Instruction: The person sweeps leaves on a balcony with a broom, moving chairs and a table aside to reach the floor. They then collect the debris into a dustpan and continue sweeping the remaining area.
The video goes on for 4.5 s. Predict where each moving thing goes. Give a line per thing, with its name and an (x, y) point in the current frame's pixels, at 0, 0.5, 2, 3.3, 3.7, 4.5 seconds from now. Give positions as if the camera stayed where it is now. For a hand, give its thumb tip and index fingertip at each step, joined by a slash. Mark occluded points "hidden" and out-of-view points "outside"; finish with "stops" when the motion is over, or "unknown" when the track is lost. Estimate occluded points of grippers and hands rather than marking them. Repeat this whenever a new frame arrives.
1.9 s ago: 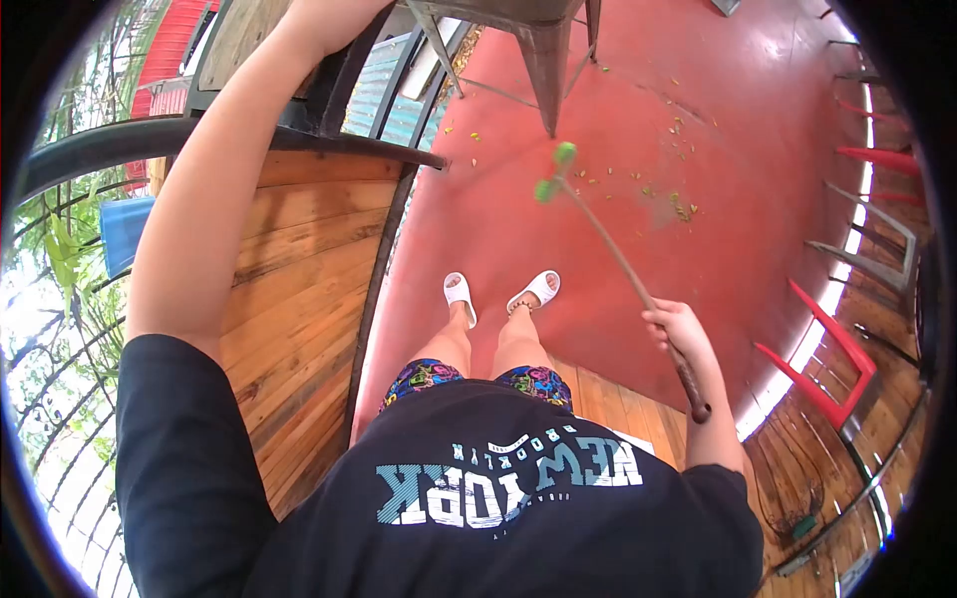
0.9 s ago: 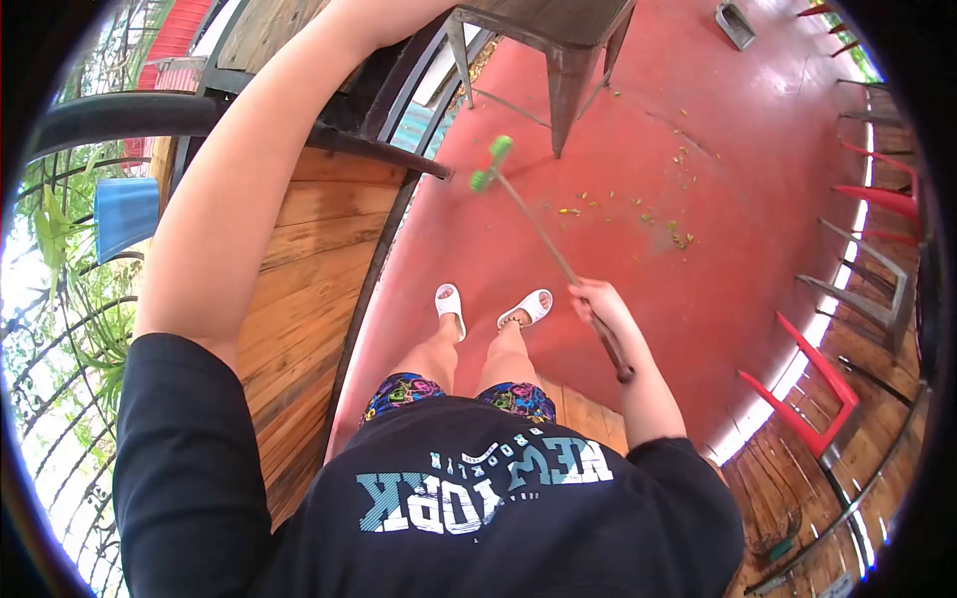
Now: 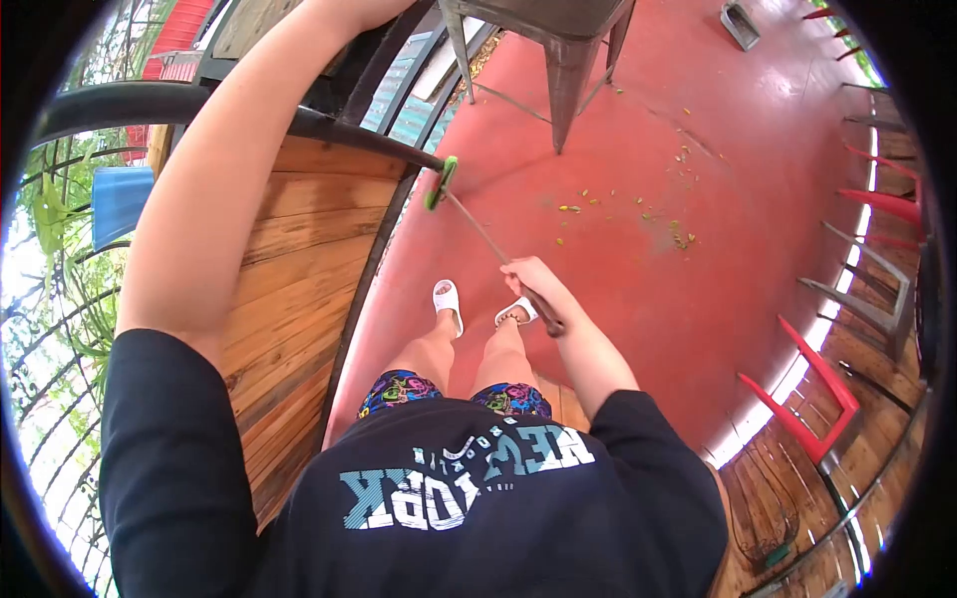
green broom with brown handle: (489, 242) (641, 278) (717, 250) (761, 202) (780, 180) (801, 271)
right hand: (511, 270)/(514, 277) (648, 334)/(646, 330) (725, 281)/(724, 283) (769, 209)/(772, 209) (788, 211)/(787, 212) (801, 298)/(799, 299)

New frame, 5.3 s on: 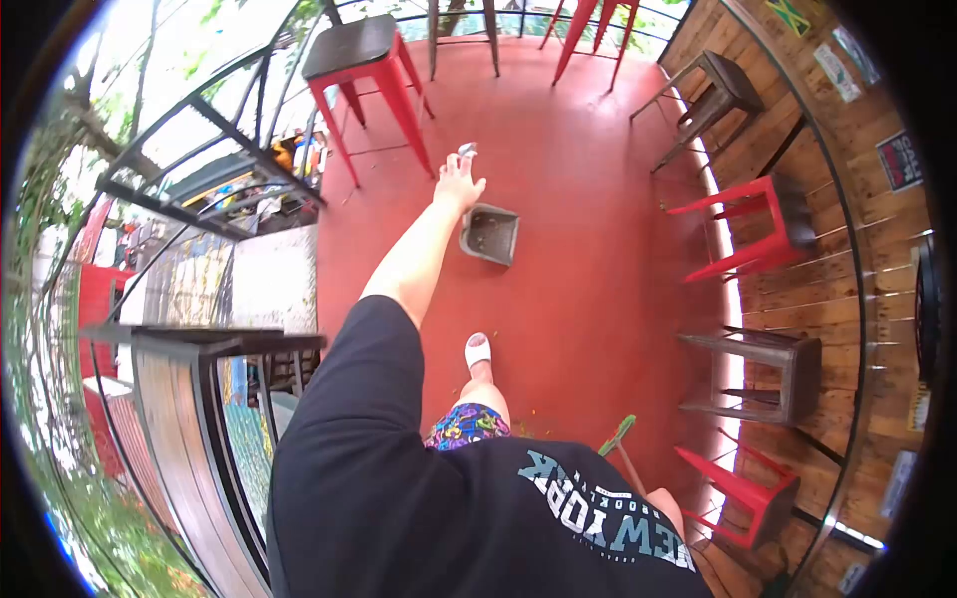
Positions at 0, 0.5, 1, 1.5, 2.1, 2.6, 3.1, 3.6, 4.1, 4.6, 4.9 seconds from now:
green broom with brown handle: (636, 477) (671, 324) (699, 183) (670, 205) (645, 269) (618, 419) (607, 525) (570, 454) (511, 530) (529, 478) (516, 457)
gray dustpan with long white handle: (489, 233) (488, 232) (477, 247) (514, 366) (586, 424) (583, 442) (597, 446) (582, 448) (565, 462) (564, 456) (535, 470)
left hand: (482, 183)/(470, 154) (465, 184)/(462, 186) (485, 289)/(475, 283) (626, 423)/(616, 424) (686, 489)/(677, 488) (695, 489)/(690, 486) (709, 471)/(703, 469) (693, 481)/(686, 480) (687, 483)/(677, 485) (674, 481)/(665, 484) (644, 505)/(636, 505)
right hand: (641, 505)/(644, 512) (686, 362)/(689, 364) (707, 210)/(708, 215) (681, 225)/(684, 227) (662, 277)/(663, 279) (645, 404)/(648, 403) (611, 513)/(614, 508) (584, 432)/(584, 429) (510, 520)/(514, 516) (536, 455)/(540, 452) (546, 425)/(549, 422)

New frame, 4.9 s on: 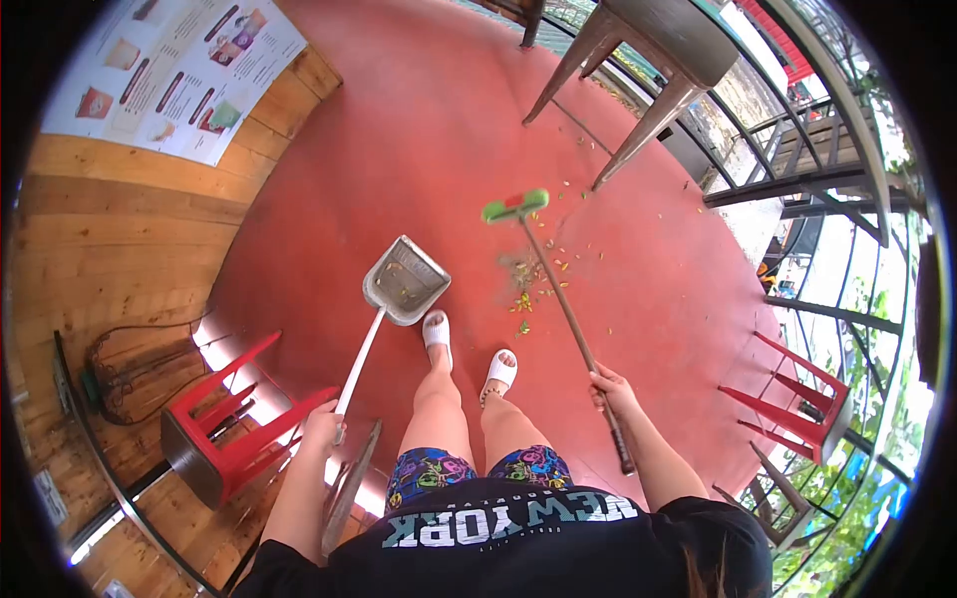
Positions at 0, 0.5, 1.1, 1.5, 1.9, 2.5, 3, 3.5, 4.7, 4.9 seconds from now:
green broom with brown handle: (565, 306) (578, 196) (581, 170) (580, 180) (564, 136) (587, 173) (556, 255) (552, 199) (650, 278) (648, 255)
gray dustpan with long white handle: (405, 283) (440, 184) (443, 174) (445, 168) (448, 170) (445, 161) (436, 154) (439, 158) (463, 194) (472, 204)
left hand: (342, 417)/(338, 399) (337, 302)/(338, 292) (336, 278)/(337, 270) (338, 256)/(340, 252) (337, 250)/(340, 248) (337, 233)/(340, 232) (337, 220)/(342, 222) (338, 211)/(345, 215) (351, 225)/(353, 225) (356, 232)/(359, 229)
right hand: (594, 370)/(584, 373) (566, 254)/(567, 263) (576, 203)/(583, 200) (577, 228)/(585, 220) (580, 171)/(584, 162) (578, 216)/(589, 206) (568, 325)/(577, 303) (562, 264)/(570, 241) (642, 325)/(655, 311) (640, 285)/(650, 276)

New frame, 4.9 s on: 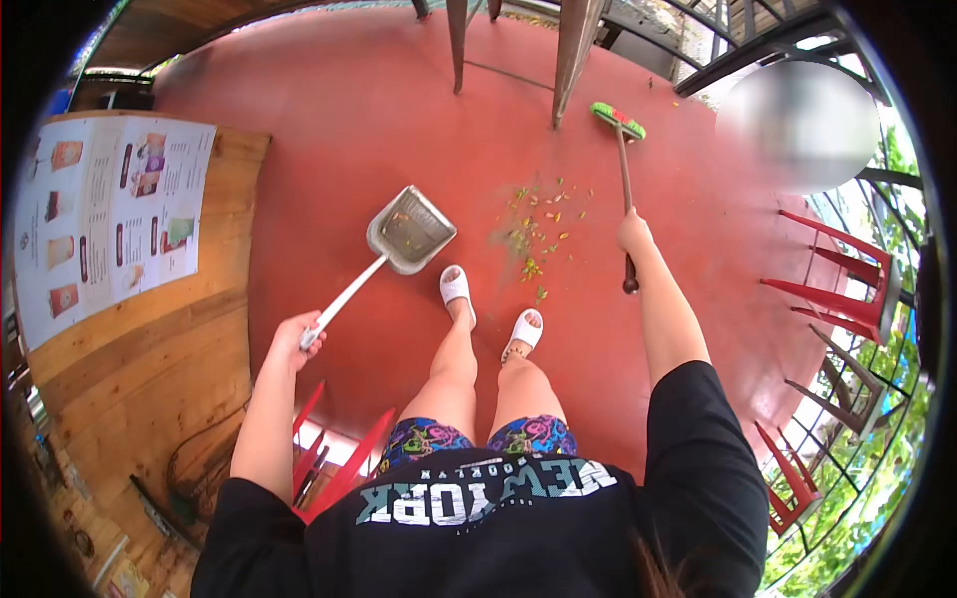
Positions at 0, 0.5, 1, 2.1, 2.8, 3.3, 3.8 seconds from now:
green broom with brown handle: (627, 191) (592, 268) (565, 324) (551, 330) (555, 349) (459, 357) (449, 361)
gray dustpan with long white handle: (410, 232) (407, 261) (403, 277) (414, 289) (388, 307) (381, 309) (379, 308)
left hand: (313, 324)/(318, 312) (323, 323)/(331, 320) (309, 322)/(320, 300) (363, 318)/(368, 322) stops
right hand: (628, 230)/(637, 213) (621, 336)/(619, 297) (603, 395)/(599, 358) (573, 387)/(580, 356) (555, 398)/(564, 381) (459, 403)/(469, 391) (453, 405)/(465, 383)

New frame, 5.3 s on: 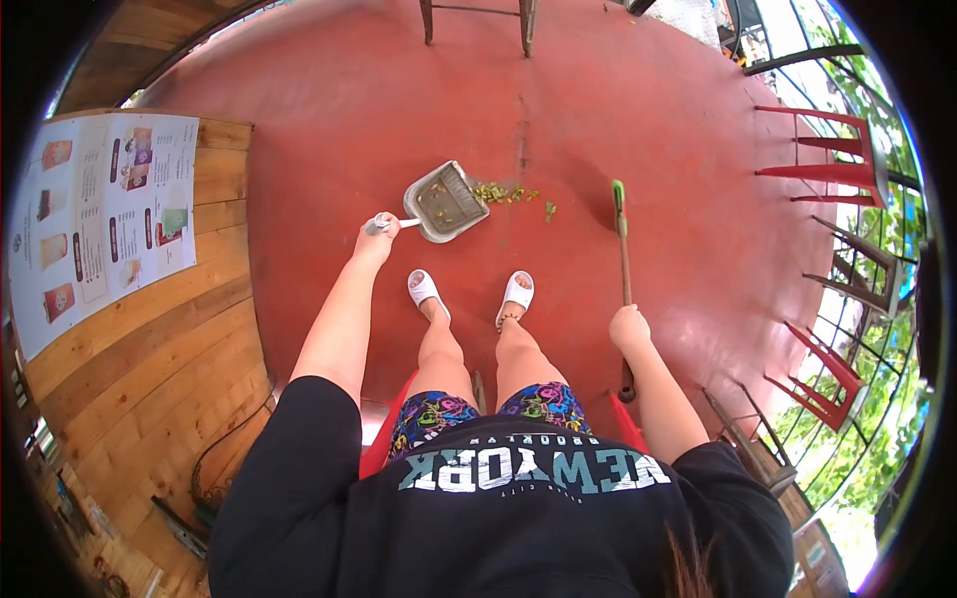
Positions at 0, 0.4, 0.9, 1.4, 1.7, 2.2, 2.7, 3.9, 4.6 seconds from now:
green broom with brown handle: (625, 275) (523, 252) (465, 266) (425, 268) (476, 239) (441, 251) (404, 293) (489, 288) (559, 403)
gray dustpan with long white handle: (444, 203) (415, 204) (389, 206) (382, 211) (357, 218) (350, 222) (338, 231) (347, 235) (370, 263)
left hand: (397, 221)/(396, 226) (398, 227)/(396, 227) (373, 229)/(372, 234) (368, 226)/(367, 231) (345, 241)/(346, 245) (330, 244)/(331, 247) (313, 252)/(314, 257) (313, 268)/(319, 277) (319, 268)/(317, 271)
right hand: (622, 319)/(629, 307) (505, 281)/(511, 284) (484, 331)/(491, 313) (440, 314)/(446, 307) (481, 289)/(486, 281) (462, 305)/(466, 287) (433, 341)/(431, 316) (479, 328)/(486, 330) (538, 431)/(546, 428)

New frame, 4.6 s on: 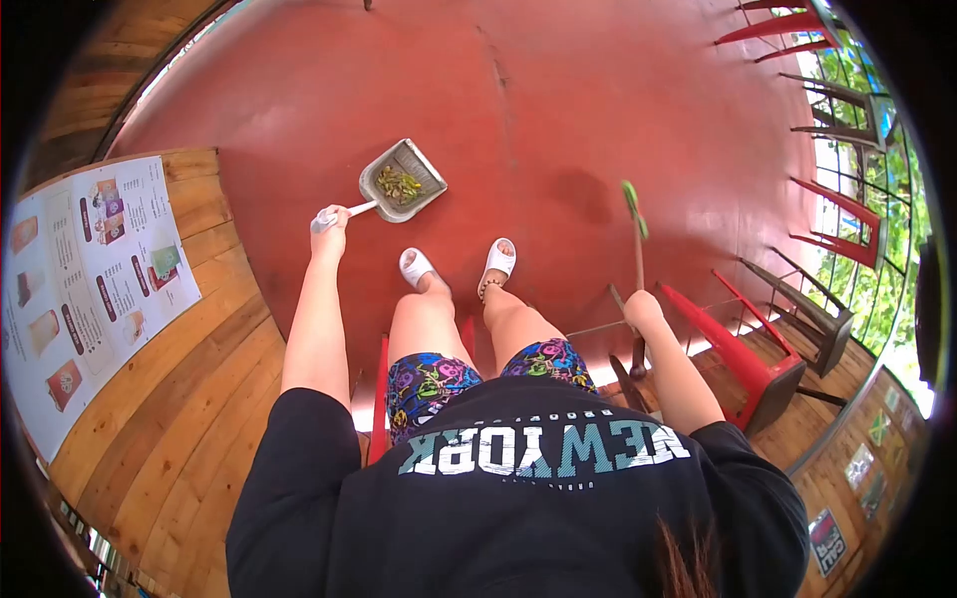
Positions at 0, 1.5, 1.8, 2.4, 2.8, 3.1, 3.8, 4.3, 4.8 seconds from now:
green broom with brown handle: (640, 274) (472, 247) (495, 236) (373, 276) (470, 206) (374, 262) (444, 237) (345, 333) (299, 315)
gray dustpan with long white handle: (401, 182) (323, 227) (306, 234) (296, 241) (273, 269) (274, 272) (265, 291) (253, 282) (226, 356)
left hand: (346, 206)/(343, 213) (279, 274)/(282, 277) (287, 258)/(292, 266) (283, 257)/(285, 267) (257, 302)/(265, 310) (262, 303)/(269, 311) (260, 343)/(269, 340) (306, 406)/(318, 408) (315, 435)/(326, 433)
right hand: (631, 310)/(636, 305) (479, 281)/(483, 283) (502, 287)/(505, 287) (412, 325)/(413, 307) (482, 240)/(490, 242) (384, 303)/(394, 298) (469, 279)/(482, 282) (383, 357)/(392, 355) (315, 311)/(322, 307)

